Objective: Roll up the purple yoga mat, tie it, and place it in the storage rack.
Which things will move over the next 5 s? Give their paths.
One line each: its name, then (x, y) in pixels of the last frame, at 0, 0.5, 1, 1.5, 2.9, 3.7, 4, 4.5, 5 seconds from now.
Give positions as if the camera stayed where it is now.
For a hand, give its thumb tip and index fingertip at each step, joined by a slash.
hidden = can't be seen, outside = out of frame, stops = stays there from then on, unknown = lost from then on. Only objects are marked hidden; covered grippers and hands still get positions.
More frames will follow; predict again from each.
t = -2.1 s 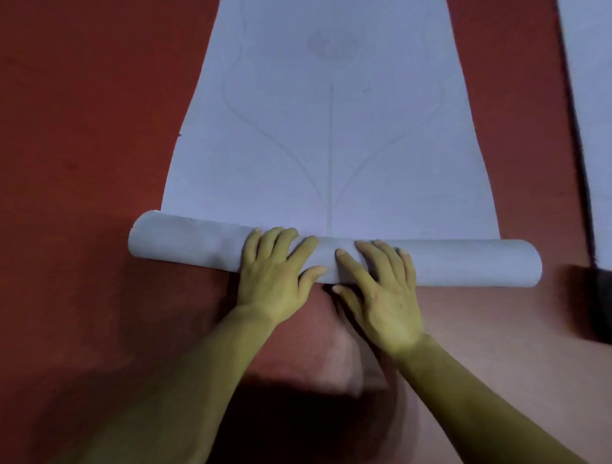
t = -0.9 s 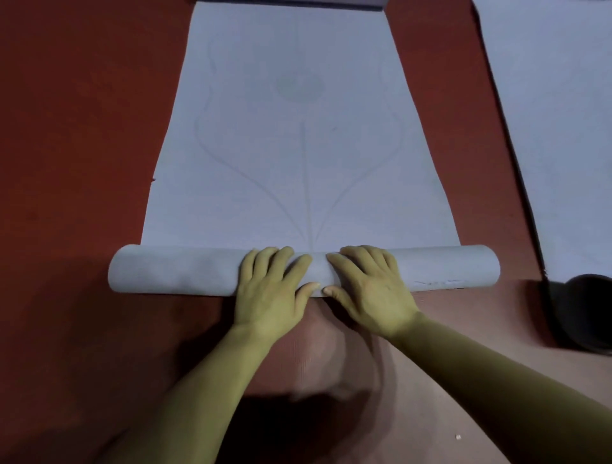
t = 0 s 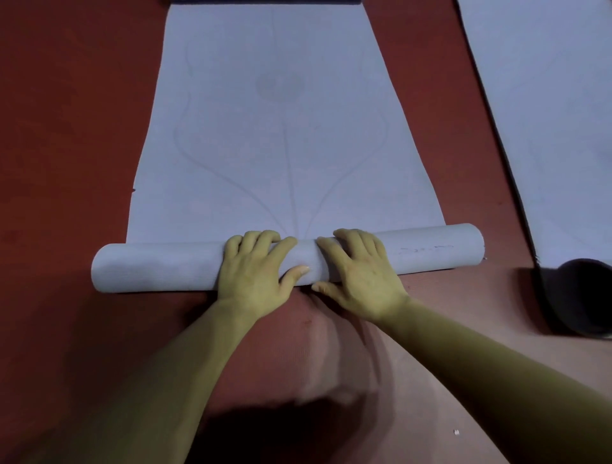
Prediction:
purple yoga mat: (285, 163) (286, 160) (283, 154) (269, 138) (275, 114) (277, 105) (278, 104) (280, 98) (279, 95)
left hand: (300, 264)/(286, 243) (306, 271)/(292, 245) (301, 252)/(289, 229) (301, 228)/(288, 213) (296, 196)/(285, 189) (293, 182)/(278, 181) (295, 191)/(283, 178) (291, 176)/(281, 167) (290, 172)/(278, 163)
right hand: (313, 279)/(326, 239) (316, 274)/(325, 240) (317, 262)/(326, 230) (316, 249)/(323, 215) (297, 219)/(304, 189) (292, 210)/(301, 176) (296, 202)/(301, 173) (294, 199)/(308, 167) (294, 192)/(307, 158)

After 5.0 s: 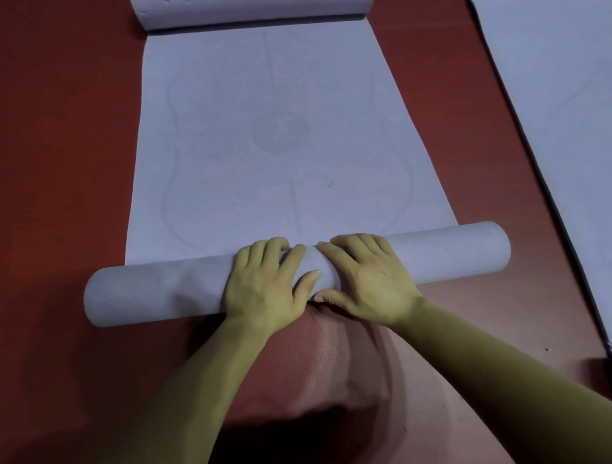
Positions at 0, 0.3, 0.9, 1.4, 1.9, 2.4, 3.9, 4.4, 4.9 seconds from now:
purple yoga mat: (289, 170) (291, 167) (289, 161) (288, 154) (286, 149) (284, 138) (280, 96) (281, 92) (282, 84)
left hand: (309, 267)/(292, 249) (309, 259)/(292, 244) (304, 248)/(289, 235) (296, 247)/(285, 229) (296, 237)/(282, 218) (292, 220)/(285, 208) (280, 176)/(270, 167) (279, 169)/(271, 163) (280, 173)/(271, 157)
right hand: (315, 291)/(327, 241) (315, 288)/(331, 246) (314, 278)/(330, 235) (312, 267)/(329, 226) (312, 254)/(324, 216) (306, 234)/(321, 203) (296, 205)/(308, 170) (291, 198)/(309, 164) (288, 182)/(308, 152)

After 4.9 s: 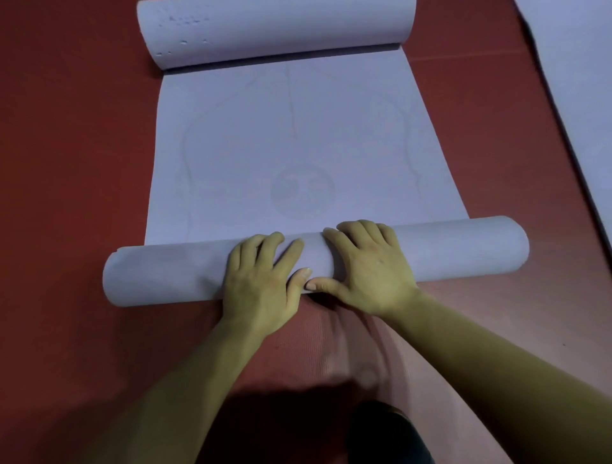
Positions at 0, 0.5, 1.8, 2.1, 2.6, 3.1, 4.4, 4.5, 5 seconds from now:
purple yoga mat: (305, 161) (303, 160) (299, 146) (299, 142) (296, 131) (290, 118) (289, 95) (290, 92) (287, 80)
left hand: (300, 263)/(290, 239) (299, 258)/(290, 235) (294, 224)/(287, 206) (291, 235)/(285, 214) (283, 223)/(279, 196) (280, 200)/(275, 183) (283, 168)/(276, 149) (285, 180)/(279, 159) (285, 146)/(275, 132)
right hand: (309, 278)/(333, 232) (305, 277)/(331, 232) (306, 253)/(331, 214) (307, 238)/(330, 205) (308, 221)/(328, 191) (302, 215)/(324, 181) (306, 177)/(323, 147) (304, 176)/(322, 148) (301, 156)/(322, 128)

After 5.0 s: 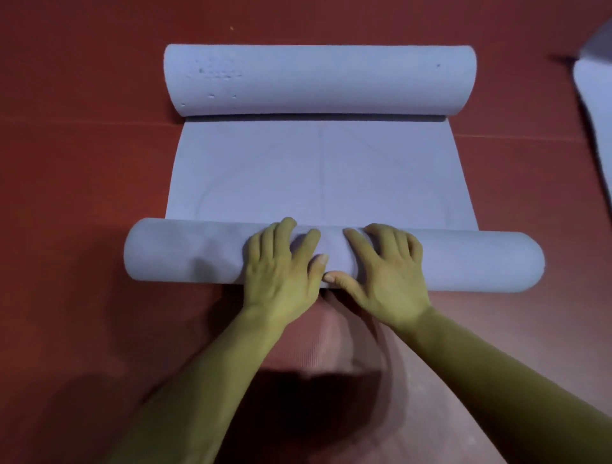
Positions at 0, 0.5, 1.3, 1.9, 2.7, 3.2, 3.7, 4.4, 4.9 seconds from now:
purple yoga mat: (325, 177) (313, 164) (316, 144) (325, 134) (321, 126) (324, 120) (324, 113) (325, 104) (323, 103)
left hand: (314, 251)/(304, 231) (318, 239)/(307, 215) (314, 204)/(307, 181) (314, 196)/(309, 176) (313, 170)/(309, 157) (316, 159)/(308, 145) (314, 156)/(306, 136) (315, 129)/(309, 118) (317, 120)/(310, 111)
right hand: (332, 268)/(357, 231) (332, 257)/(351, 216) (336, 204)/(350, 191) (337, 189)/(356, 181) (336, 173)/(356, 159) (340, 152)/(360, 144) (338, 151)/(354, 137) (338, 136)/(358, 122) (338, 124)/(360, 113)

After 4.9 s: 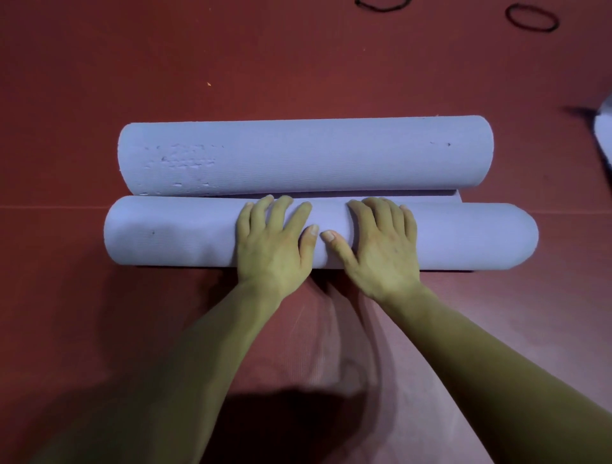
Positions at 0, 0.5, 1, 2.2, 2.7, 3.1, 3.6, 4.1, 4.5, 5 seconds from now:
purple yoga mat: (314, 198) (314, 192) (315, 185) (323, 167) (324, 166) (330, 156) (329, 155) (330, 178) (326, 162) (323, 151)
left hand: (306, 222)/(297, 204) (307, 212)/(299, 194) (307, 193)/(301, 185) (315, 180)/(304, 159) (314, 177)/(302, 155) (317, 171)/(299, 144) (319, 174)/(294, 159) (292, 191)/(261, 174) (293, 164)/(270, 146) (305, 156)/(295, 132)
right hand: (332, 229)/(359, 205) (332, 218)/(357, 202) (336, 210)/(359, 193) (329, 168)/(343, 140) (330, 162)/(341, 154) (327, 158)/(340, 123) (328, 157)/(341, 120) (325, 191)/(341, 177) (324, 160)/(338, 136) (328, 151)/(342, 146)

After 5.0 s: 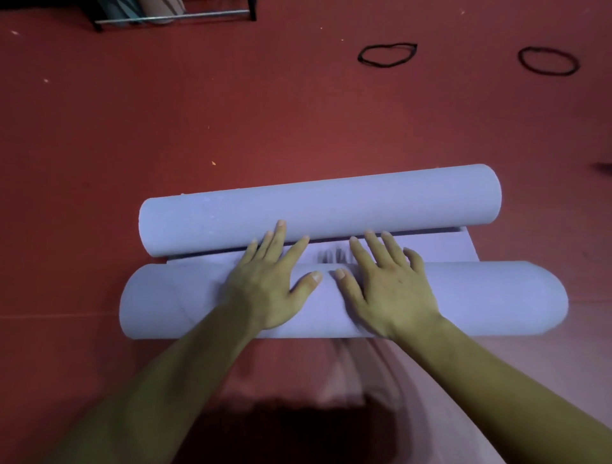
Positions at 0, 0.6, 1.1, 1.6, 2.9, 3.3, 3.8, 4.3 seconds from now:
purple yoga mat: (334, 261) (324, 244) (310, 232) (313, 216) (317, 183) (313, 177) (313, 169) (314, 162)
left hand: (315, 275)/(302, 234) (321, 252)/(307, 226) (315, 243)/(302, 214) (319, 217)/(306, 178) (311, 169)/(299, 150) (312, 166)/(299, 145) (311, 161)/(300, 139) (313, 148)/(300, 125)
right hand: (339, 271)/(354, 247) (339, 240)/(344, 210) (331, 243)/(343, 217) (332, 211)/(346, 192) (326, 161)/(334, 141) (324, 156)/(333, 137) (323, 151)/(331, 138) (327, 155)/(343, 151)

